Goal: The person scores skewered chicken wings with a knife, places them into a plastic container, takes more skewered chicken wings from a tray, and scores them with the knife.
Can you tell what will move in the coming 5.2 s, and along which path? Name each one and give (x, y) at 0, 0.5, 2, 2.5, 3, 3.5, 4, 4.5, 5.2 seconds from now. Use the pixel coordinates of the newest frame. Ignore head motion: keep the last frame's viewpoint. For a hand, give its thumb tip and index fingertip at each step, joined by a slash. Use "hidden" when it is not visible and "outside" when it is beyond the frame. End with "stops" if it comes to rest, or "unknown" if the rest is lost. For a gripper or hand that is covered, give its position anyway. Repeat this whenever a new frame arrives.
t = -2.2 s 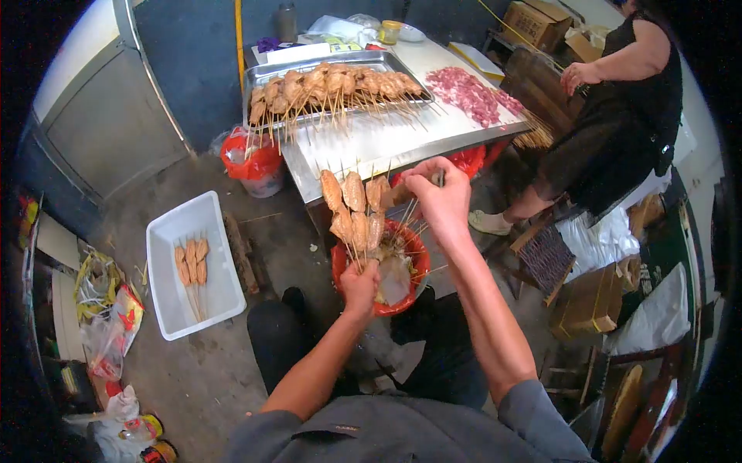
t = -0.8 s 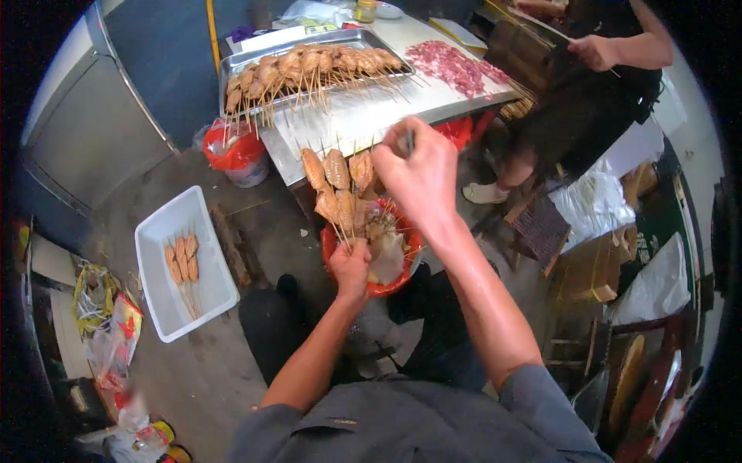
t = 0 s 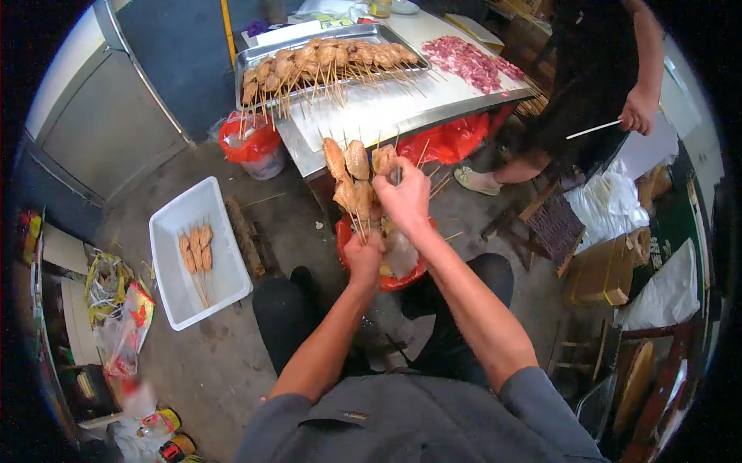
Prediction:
wooden-handled knife: (392, 179) (401, 195) (430, 190) (412, 148) (400, 161) (394, 160) (376, 153) (360, 129) (384, 149)
left hand: (377, 231)/(379, 237) (378, 230)/(379, 234) (371, 226)/(384, 232) (375, 237)/(388, 243) (377, 242)/(389, 248) (377, 240)/(388, 247) (376, 241)/(387, 249) (374, 238)/(382, 245) (377, 235)/(383, 242)
right hand: (381, 178)/(389, 169) (392, 185)/(395, 186) (460, 166)/(462, 161) (442, 129)/(445, 128) (423, 143)/(425, 139) (417, 144)/(420, 138) (383, 130)/(389, 125) (351, 114)/(359, 108) (383, 130)/(387, 130)

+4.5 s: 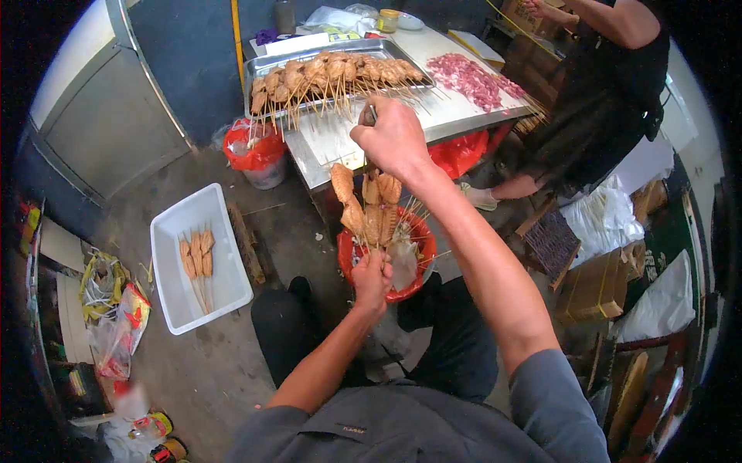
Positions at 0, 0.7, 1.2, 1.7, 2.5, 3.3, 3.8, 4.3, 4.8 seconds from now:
wooden-handled knife: (370, 145) (391, 165) (389, 180) (424, 195) (417, 209) (363, 125) (405, 176) (381, 178) (372, 186)
bunch of skewered chicken wings: (370, 206) (371, 204) (367, 203) (367, 203) (368, 202) (369, 209) (370, 201) (341, 182) (342, 180)
left hand: (377, 251)/(385, 258) (380, 247)/(385, 254) (381, 247)/(386, 254) (381, 246)/(386, 255) (381, 246)/(388, 253) (381, 247)/(387, 254) (382, 247)/(386, 256) (358, 221)/(366, 230) (359, 220)/(366, 230)
right hand: (362, 130)/(370, 124) (391, 146)/(394, 146) (395, 159)/(398, 158) (450, 176)/(452, 174) (437, 191)/(441, 191) (359, 137)/(371, 133) (406, 145)/(413, 143) (389, 150)/(399, 145) (387, 164)/(396, 162)

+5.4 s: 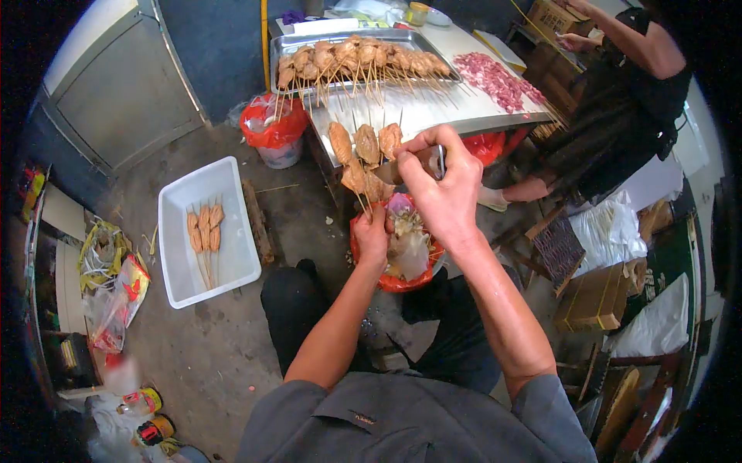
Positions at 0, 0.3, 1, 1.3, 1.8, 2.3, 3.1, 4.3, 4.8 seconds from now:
wooden-handled knife: (400, 170) (387, 142) (395, 173) (396, 181) (413, 190) (424, 190) (435, 205) (441, 169) (435, 164)
bunch of skewered chicken wings: (364, 163) (353, 164) (371, 161) (373, 159) (379, 161) (379, 161) (395, 181) (404, 202) (404, 201)
left hand: (380, 203)/(386, 214) (380, 202)/(389, 212) (382, 204)/(388, 215) (383, 205)/(389, 217) (385, 206)/(389, 216) (387, 210)/(390, 216) (389, 222)/(407, 237) (391, 236)/(413, 256) (388, 235)/(411, 255)
right hand: (408, 151)/(418, 151) (371, 143)/(384, 133) (400, 163)/(403, 158) (406, 176)/(407, 173) (424, 174)/(427, 175) (437, 179)/(438, 178) (444, 192)/(449, 192) (468, 156)/(472, 155) (456, 150)/(457, 150)

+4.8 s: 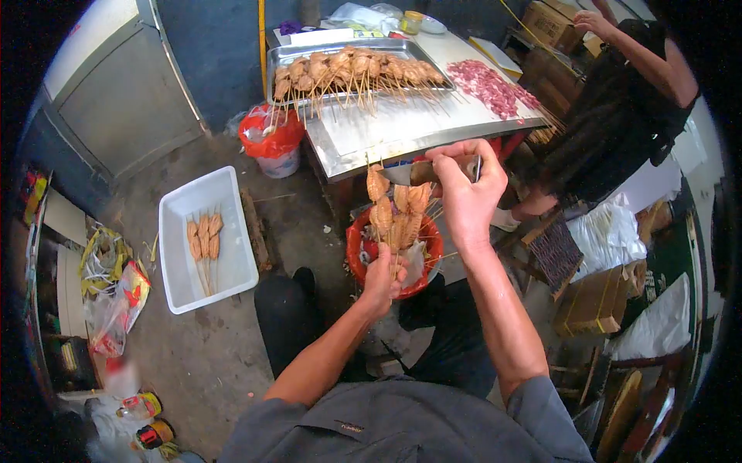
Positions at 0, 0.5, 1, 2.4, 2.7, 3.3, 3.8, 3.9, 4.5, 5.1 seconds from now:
wooden-handled knife: (422, 172) (424, 173) (417, 158) (410, 174) (408, 182) (438, 207) (438, 213) (437, 214) (422, 208) (382, 153)
left hand: (381, 243)/(404, 263) (384, 243)/(405, 262) (383, 242)/(403, 261) (380, 236)/(400, 255) (380, 235)/(401, 254) (385, 237)/(402, 256) (390, 239)/(405, 256) (388, 240)/(404, 256) (385, 240)/(398, 255) (381, 235)/(397, 250)
right hand: (443, 158)/(444, 158) (449, 159)/(451, 157) (434, 133)/(438, 133) (418, 154)/(422, 154) (422, 170)/(422, 169) (465, 194)/(467, 192) (465, 199)/(467, 198) (465, 201)/(467, 199) (444, 194)/(446, 192) (378, 157)/(384, 152)

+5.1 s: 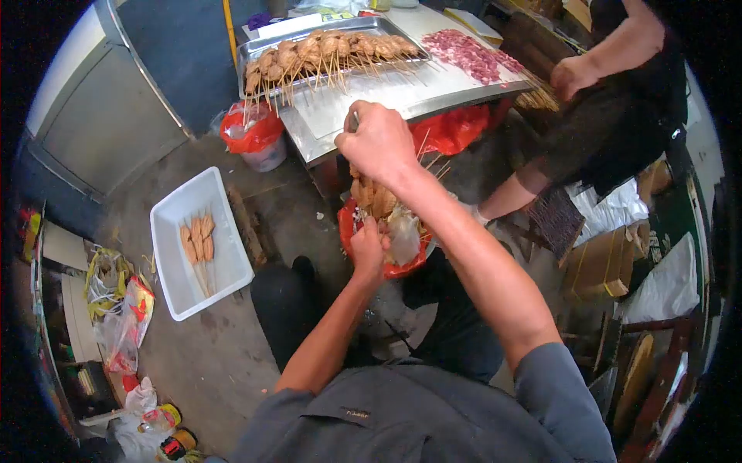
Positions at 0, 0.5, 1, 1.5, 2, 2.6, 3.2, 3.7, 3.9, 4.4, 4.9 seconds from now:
wooden-handled knife: (354, 130) (386, 160) (382, 168) (381, 182) (387, 188) (419, 184) (389, 191) (477, 225) (470, 222) (460, 235) (457, 248)
bunch of skewered chicken wings: (372, 192) (367, 185) (367, 184) (366, 178) (369, 176) (371, 175) (368, 177) (303, 224) (212, 240) (187, 235) (200, 234)
left hand: (369, 215)/(387, 228) (368, 214)/(384, 227) (369, 214)/(382, 228) (372, 212)/(384, 225) (370, 210)/(386, 223) (373, 211)/(387, 225) (373, 216)/(385, 229) (333, 262)/(343, 269) (255, 282)/(265, 285) (200, 253)/(205, 255) (221, 249)/(216, 258)
right hand: (349, 134)/(356, 129) (372, 159)/(378, 157) (373, 165)/(377, 164) (377, 167)/(382, 165) (394, 176)/(395, 174) (445, 166)/(447, 160) (408, 172)/(411, 170) (527, 225)/(524, 224) (524, 220)/(520, 220) (513, 224)/(510, 220) (511, 233)/(510, 230)

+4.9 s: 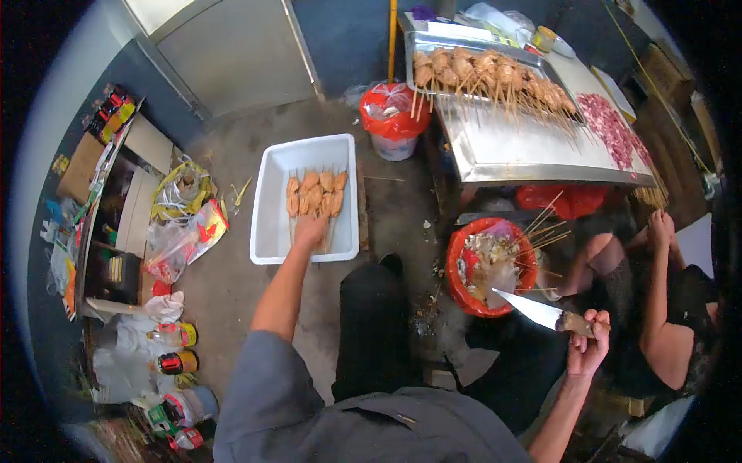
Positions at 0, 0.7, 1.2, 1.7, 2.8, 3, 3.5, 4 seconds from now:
wooden-handled knife: (553, 317) (560, 325) (560, 329) (567, 329) stops
bunch of skewered chicken wings: hidden hidden hidden (478, 62) (494, 70) (493, 64) (480, 60) (478, 60)
left hand: (326, 217)/(317, 224) (335, 262)/(327, 260) (378, 146)/(372, 143) (492, 83)/(472, 84) (517, 100)/(509, 99) (509, 89)/(504, 84) (487, 88)/(476, 77) (483, 84)/(478, 80)
right hand: (600, 324)/(600, 320) (605, 333)/(604, 325) stops

